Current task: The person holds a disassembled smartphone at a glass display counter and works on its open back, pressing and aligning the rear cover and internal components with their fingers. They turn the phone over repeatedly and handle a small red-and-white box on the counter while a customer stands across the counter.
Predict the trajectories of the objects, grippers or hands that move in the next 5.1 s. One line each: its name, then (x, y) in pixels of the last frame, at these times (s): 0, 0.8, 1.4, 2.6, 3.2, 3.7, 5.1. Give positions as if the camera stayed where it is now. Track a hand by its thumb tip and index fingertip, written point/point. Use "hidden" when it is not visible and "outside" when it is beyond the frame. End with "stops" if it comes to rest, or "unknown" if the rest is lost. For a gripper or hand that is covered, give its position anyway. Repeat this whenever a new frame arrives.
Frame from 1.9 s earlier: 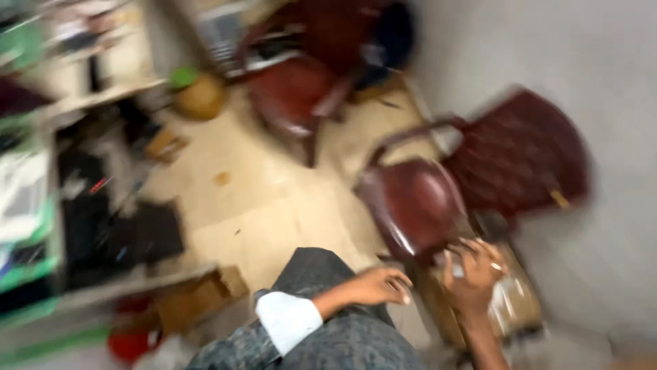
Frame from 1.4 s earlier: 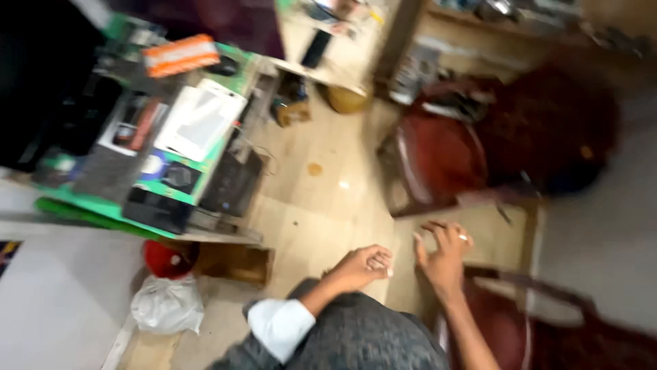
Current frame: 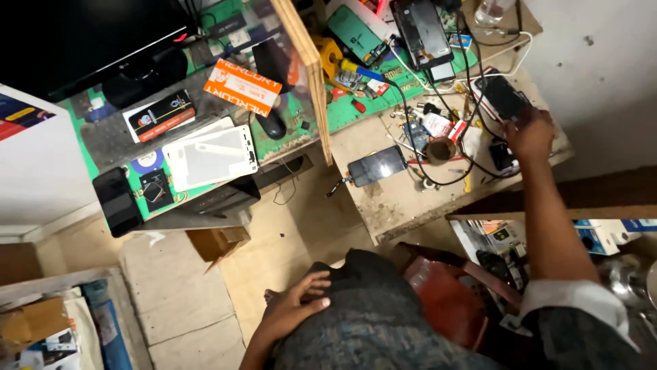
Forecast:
disassembled black smartphone: (504, 100) (505, 98) (507, 95) (534, 104) (311, 266) outside outside
flat red-and-white box: (498, 104) (498, 99) (502, 97) (528, 110) (278, 283) outside outside
left hand: (326, 303)/(327, 275) (326, 307)/(324, 281) (337, 299)/(334, 275) (340, 304)/(338, 280) (284, 314)/(292, 281) outside outside
right hand: (505, 113)/(520, 101) (490, 113)/(508, 95) (491, 117)/(517, 77) (522, 122)/(540, 101) (349, 296)/(323, 235) outside/(59, 360) outside

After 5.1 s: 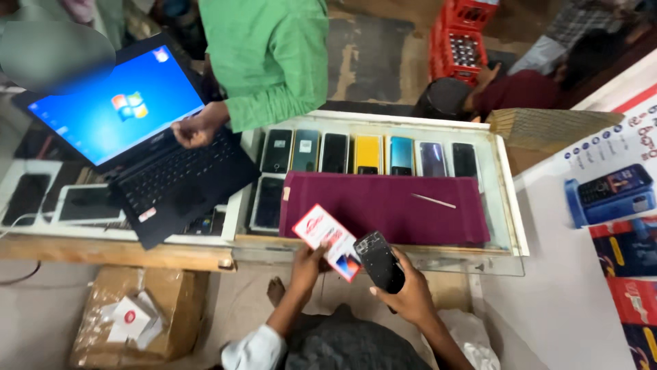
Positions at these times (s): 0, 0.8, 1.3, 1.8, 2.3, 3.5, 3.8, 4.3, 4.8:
disassembled black smartphone: (381, 263) (307, 246) (321, 220) (340, 193) (325, 197) (311, 196) (311, 199) (314, 203) (319, 201)
flat red-and-white box: (331, 243) (328, 189) (353, 187) (320, 174) stops
left hand: (326, 243)/(331, 242) (316, 252)/(330, 263) (321, 209)/(321, 197) (327, 192)/(326, 167) (319, 199)/(308, 161) (323, 195)/(296, 176) (325, 198)/(293, 176) (330, 203)/(293, 175) (332, 201)/(298, 172)
right hand: (372, 288)/(391, 244) (306, 251)/(309, 210) (363, 218)/(361, 191) (366, 216)/(352, 222) (338, 224)/(332, 224) (346, 231)/(338, 213) (345, 237)/(337, 220) (345, 241)/(340, 229) (343, 234)/(341, 223)

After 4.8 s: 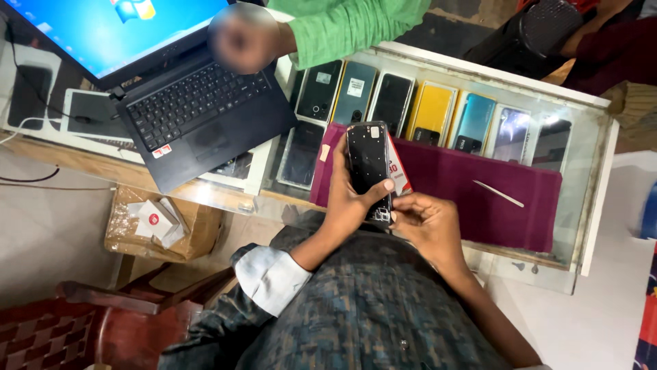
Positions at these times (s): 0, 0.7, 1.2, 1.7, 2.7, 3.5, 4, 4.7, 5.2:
disassembled black smartphone: (370, 173) (374, 183) (379, 190) (382, 187) (365, 184) (381, 181) (379, 187) (394, 192) (359, 184)
left hand: (389, 181)/(351, 131) (389, 188)/(359, 142) (390, 197)/(367, 150) (400, 200)/(375, 147) (384, 193)/(356, 146) (396, 194)/(377, 142) (398, 198)/(371, 147) (414, 203)/(386, 154) (375, 195)/(355, 143)
right hand: (390, 216)/(391, 202) (396, 199)/(397, 178) (401, 184)/(418, 134) (407, 168)/(407, 147) (416, 200)/(531, 173) (406, 161)/(418, 127) (405, 164)/(402, 143) (419, 160)/(417, 148) (410, 156)/(420, 132)

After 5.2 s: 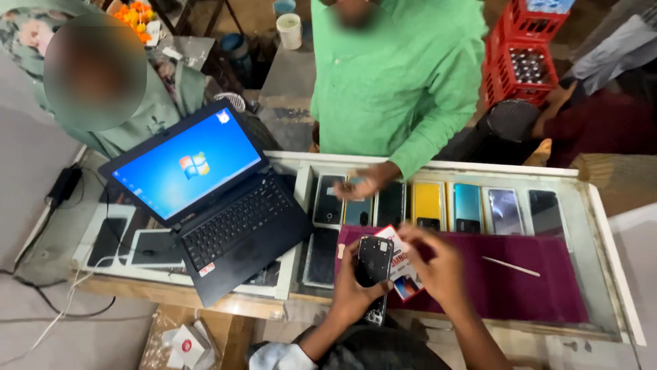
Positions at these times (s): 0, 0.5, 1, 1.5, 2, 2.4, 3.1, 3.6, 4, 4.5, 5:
disassembled black smartphone: (374, 277) (391, 286) (387, 281) (360, 281) (386, 285) (412, 300) (405, 279) (362, 278) (358, 276) (349, 278) (377, 277)
flat red-and-white box: (398, 264) (398, 264) (398, 264) (398, 264) (398, 264) (398, 264) (398, 264) (374, 250) (373, 249) (411, 276) (411, 279)
left hand: (390, 285)/(364, 242) (408, 289)/(378, 254) (398, 277)/(381, 251) (346, 250)/(383, 251) (364, 254)/(405, 250) (385, 269)/(425, 259) (399, 246)/(406, 253) (360, 252)/(367, 251) (356, 252)/(360, 248) (347, 253)/(361, 252) (385, 262)/(382, 248)
right hand: (409, 246)/(411, 226) (418, 255)/(422, 223) (432, 249)/(484, 215) (479, 239)/(423, 226) (520, 234)/(461, 223) (572, 210)/(479, 199) (423, 268)/(424, 250) (384, 282)/(399, 261) (386, 268)/(394, 262) (439, 288)/(447, 276) (417, 266)/(420, 268)

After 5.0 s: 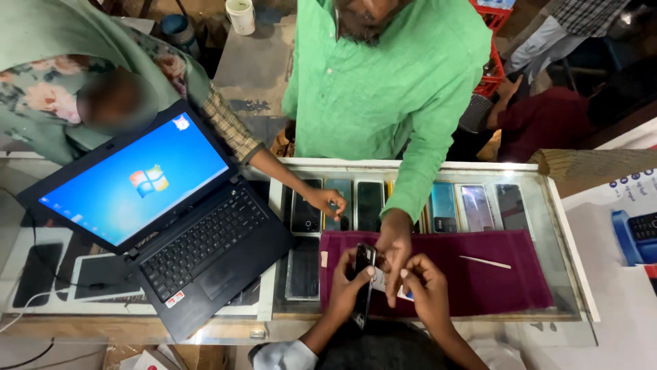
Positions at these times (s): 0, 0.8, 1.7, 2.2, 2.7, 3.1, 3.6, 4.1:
disassembled black smartphone: (363, 285) (347, 299) (396, 317) (370, 294) (404, 291) (408, 299) (401, 292) (402, 296)
left hand: (372, 269)/(366, 253) (349, 280)/(345, 264) (393, 297)/(382, 285) (385, 289)/(364, 262) (429, 290)/(397, 255) (433, 301)/(397, 267) (417, 310)/(386, 268) (410, 323)/(394, 271)
right hand: (403, 270)/(405, 271) (376, 258)/(388, 233) (477, 249)/(439, 236) (396, 271)/(389, 261) (426, 266)/(418, 251) (427, 273)/(418, 263) (426, 281)/(417, 276) (423, 289)/(420, 288)

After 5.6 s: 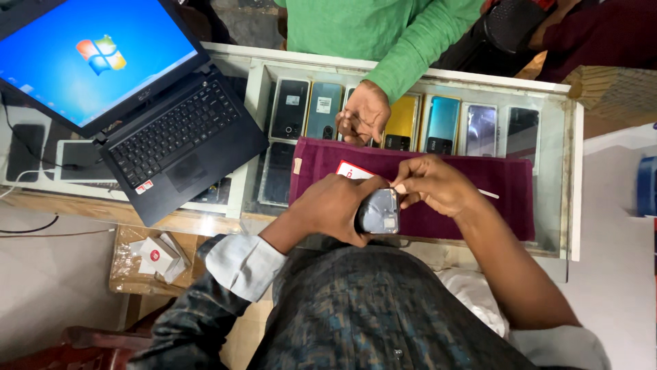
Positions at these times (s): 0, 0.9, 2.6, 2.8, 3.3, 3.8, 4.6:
disassembled black smartphone: (379, 213) (369, 214) (382, 175) (384, 166) (341, 176) (334, 179) (347, 178)
left hand: (368, 237)/(384, 187) (356, 242)/(378, 172) outside (323, 178)/(293, 143) (338, 165)/(326, 153) (332, 163)/(327, 154) (354, 167)/(339, 154)
right hand: (399, 184)/(398, 184) (385, 197)/(385, 180) (414, 193)/(411, 181) (415, 188)/(415, 173) (356, 213)/(366, 191) (371, 222)/(358, 203) (377, 226)/(372, 203)

